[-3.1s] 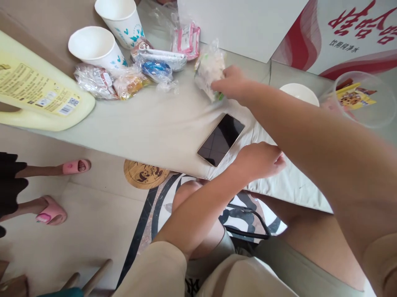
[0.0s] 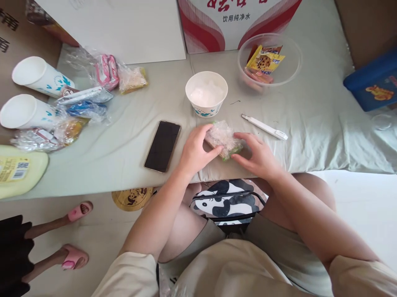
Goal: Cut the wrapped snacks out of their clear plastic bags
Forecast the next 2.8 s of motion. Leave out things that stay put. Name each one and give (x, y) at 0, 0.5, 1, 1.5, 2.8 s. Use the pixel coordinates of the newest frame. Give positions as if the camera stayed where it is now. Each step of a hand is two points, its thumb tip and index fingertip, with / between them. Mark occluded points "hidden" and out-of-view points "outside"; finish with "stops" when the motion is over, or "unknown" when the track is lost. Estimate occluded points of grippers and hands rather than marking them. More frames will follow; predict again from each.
left hand: (218, 145)/(213, 127) (192, 132)/(187, 122) (193, 128)/(194, 126) (198, 130)/(198, 129) (209, 134)/(206, 141)
right hand: (235, 152)/(232, 138) (278, 134)/(272, 131) (258, 139)/(253, 133) (259, 153)/(260, 156) (235, 151)/(230, 134)

